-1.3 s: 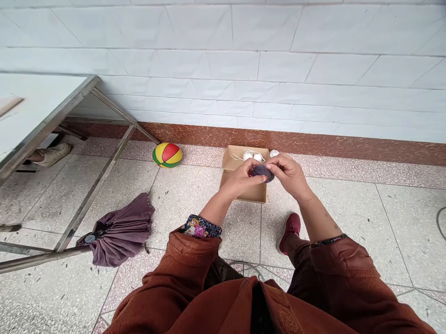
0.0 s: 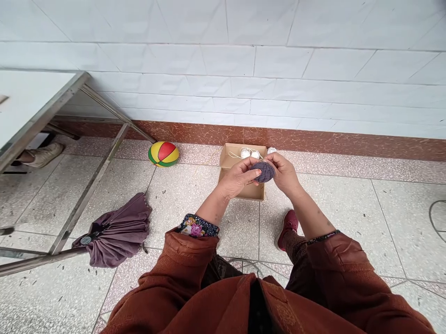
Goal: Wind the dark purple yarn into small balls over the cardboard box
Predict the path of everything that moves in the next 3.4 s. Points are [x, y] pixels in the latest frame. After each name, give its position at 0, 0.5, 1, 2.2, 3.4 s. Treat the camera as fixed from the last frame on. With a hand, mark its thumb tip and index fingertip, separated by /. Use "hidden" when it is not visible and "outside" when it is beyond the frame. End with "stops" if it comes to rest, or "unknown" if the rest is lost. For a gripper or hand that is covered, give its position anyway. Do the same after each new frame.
dark purple yarn ball: [262, 172] [248, 160] [246, 155] [261, 168] [259, 173]
left hand: [263, 171]/[260, 166] [253, 166]/[247, 155] [249, 159]/[244, 152] [259, 171]/[259, 162] [261, 177]/[258, 166]
right hand: [262, 159]/[264, 165] [253, 174]/[255, 179] [251, 174]/[253, 178] [263, 162]/[262, 169] [265, 159]/[266, 165]

